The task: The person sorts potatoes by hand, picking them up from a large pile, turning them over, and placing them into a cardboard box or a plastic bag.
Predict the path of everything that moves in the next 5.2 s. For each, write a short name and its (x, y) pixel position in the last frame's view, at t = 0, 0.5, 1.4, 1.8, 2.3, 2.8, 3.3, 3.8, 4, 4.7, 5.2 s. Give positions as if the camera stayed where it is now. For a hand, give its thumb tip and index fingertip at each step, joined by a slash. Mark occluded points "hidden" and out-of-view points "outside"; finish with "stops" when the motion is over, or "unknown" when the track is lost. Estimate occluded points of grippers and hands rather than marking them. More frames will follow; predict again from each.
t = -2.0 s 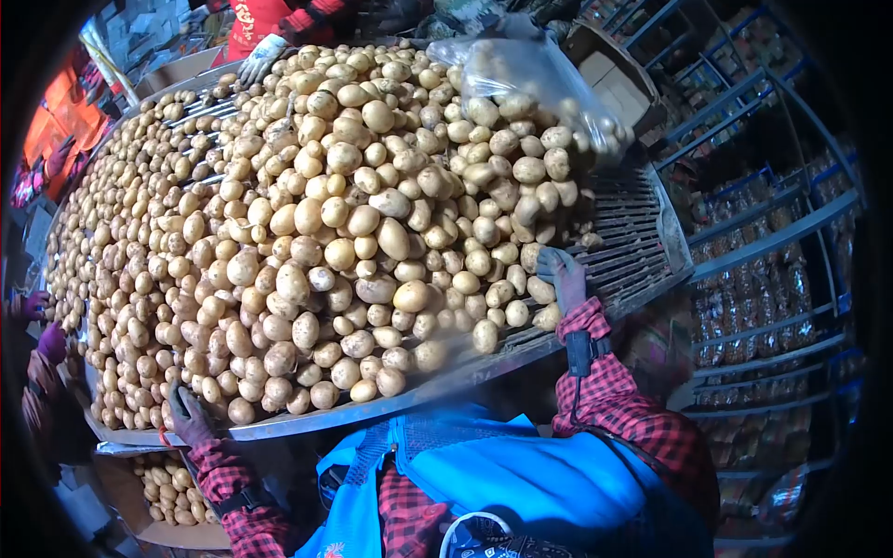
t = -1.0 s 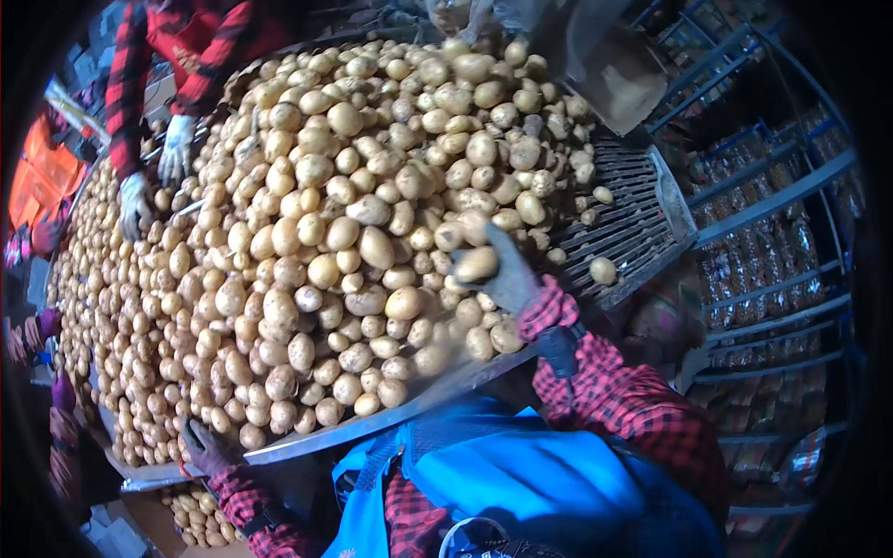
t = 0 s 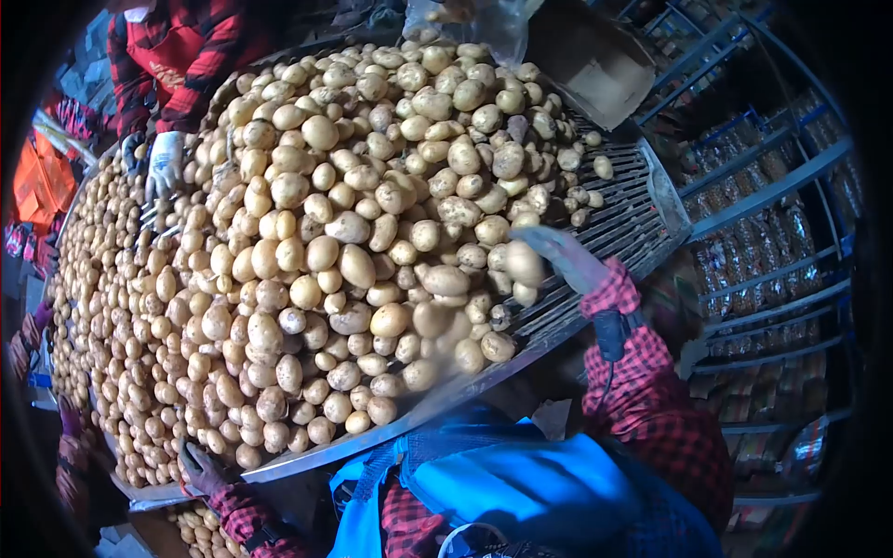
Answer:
dark brown potato: (518, 127) (515, 124) (433, 168) (166, 435) outside hidden hidden hidden hidden hidden hidden
left hand: (188, 446)/(180, 437) (190, 448)/(181, 439) (196, 457)/(189, 446) (313, 539)/(308, 530) (335, 554)/(330, 545) (269, 540)/(261, 531) (289, 405)/(249, 370) (234, 353)/(201, 311) (178, 407)/(149, 383) (169, 454)/(154, 442) (169, 452)/(156, 442)
right hand: (533, 238)/(520, 232) (508, 120)/(524, 114) (444, 183)/(420, 120) (165, 466)/(125, 372) outside (216, 508)/(187, 473) (310, 335)/(285, 269) (250, 249)/(212, 219) (197, 251)/(187, 201) (243, 353)/(213, 297) (179, 321)/(171, 271)

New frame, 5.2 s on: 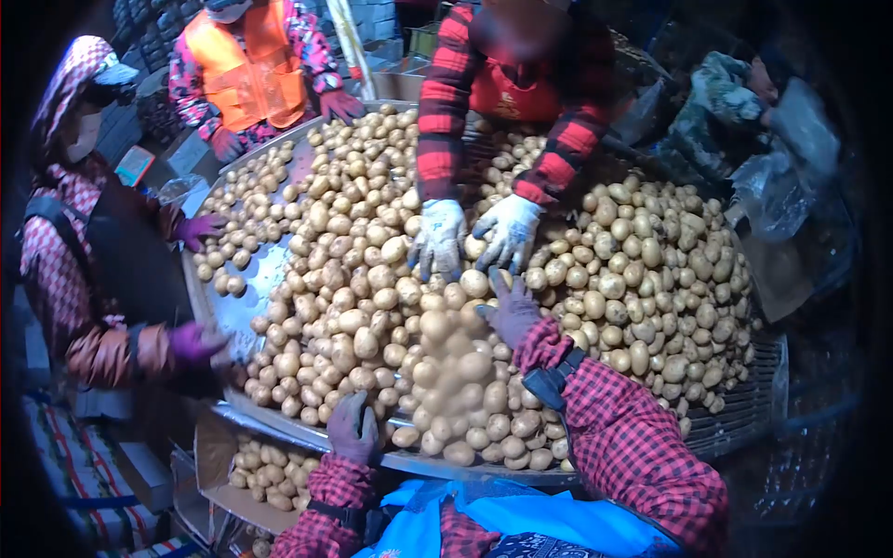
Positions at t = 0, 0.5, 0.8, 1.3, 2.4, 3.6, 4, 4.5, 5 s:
pale yellow potato: hidden hidden hidden hidden (488, 315) (370, 455) (348, 460) (208, 481) hidden
tan potato: hidden hidden hidden hidden (344, 358) (362, 481) (363, 494) hidden hidden
left hand: (370, 410)/(363, 395) (369, 411)/(363, 395) (369, 410)/(363, 395) (368, 406)/(362, 392) (354, 361)/(338, 337) (347, 465)/(358, 427) (345, 477)/(345, 444) (227, 503)/(209, 489) (346, 414)/(338, 396)
right hand: (479, 315)/(495, 270) (445, 295)/(443, 257) (411, 330)/(401, 294) (449, 323)/(439, 295) (482, 333)/(477, 300) (392, 449)/(372, 416) (357, 462)/(337, 440) (407, 430)/(392, 427) (496, 386)/(499, 344)

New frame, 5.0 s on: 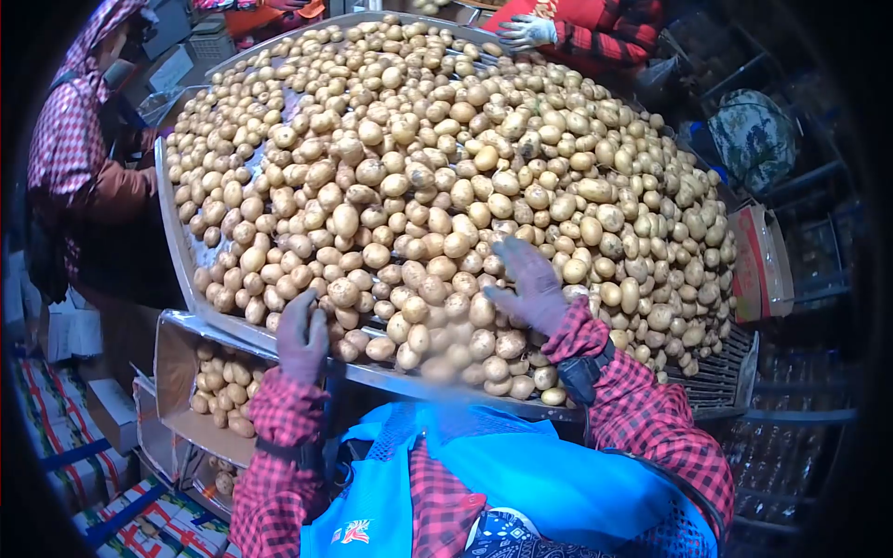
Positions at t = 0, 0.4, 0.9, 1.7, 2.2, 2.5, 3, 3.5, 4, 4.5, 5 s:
yellow potato: hidden hidden hidden (392, 344) (393, 362) (322, 373) hidden hidden hidden hidden hidden
left hand: (316, 318)/(308, 297) (328, 309)/(322, 290) (323, 308)/(318, 292) (402, 365)/(413, 336) (393, 364)/(401, 343) (317, 378)/(317, 354) (245, 551)/(246, 548) (316, 333)/(300, 309) (327, 322)/(312, 299) stops
right hand: (486, 295)/(493, 250) (398, 235)/(400, 195) (475, 231)/(478, 205) (400, 362)/(384, 332) (391, 345)/(387, 342) (367, 326)/(360, 312) (409, 313)/(401, 311) (392, 313)/(373, 280) (334, 193)/(323, 179) (355, 226)/(347, 199) (392, 111)/(395, 96)

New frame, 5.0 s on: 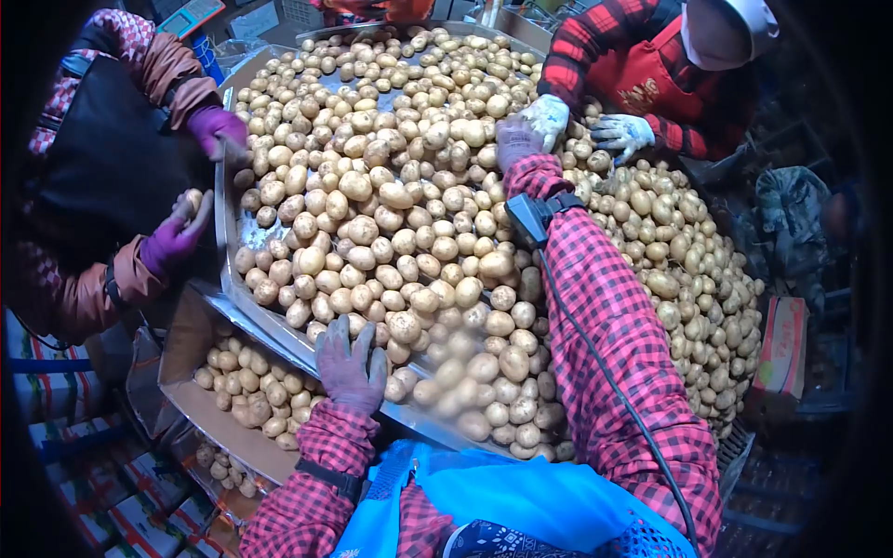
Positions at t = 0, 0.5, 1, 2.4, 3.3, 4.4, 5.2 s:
blemished yellow potato: hidden hidden hidden (418, 405) (287, 460) hidden outside
round tan potato: hidden hidden hidden hidden (455, 265) (536, 349) (480, 388)
left hand: (379, 355)/(370, 327) (378, 358)/(369, 329) (383, 371)/(368, 341) (396, 383)/(430, 373) (281, 448)/(286, 432) (228, 449)/(217, 448) outside
right hand: (495, 145)/(500, 129) (404, 376)/(382, 355) (526, 336)/(521, 297) (451, 289)/(446, 273) (463, 280)/(452, 252) (534, 371)/(531, 327) (486, 406)/(468, 366)

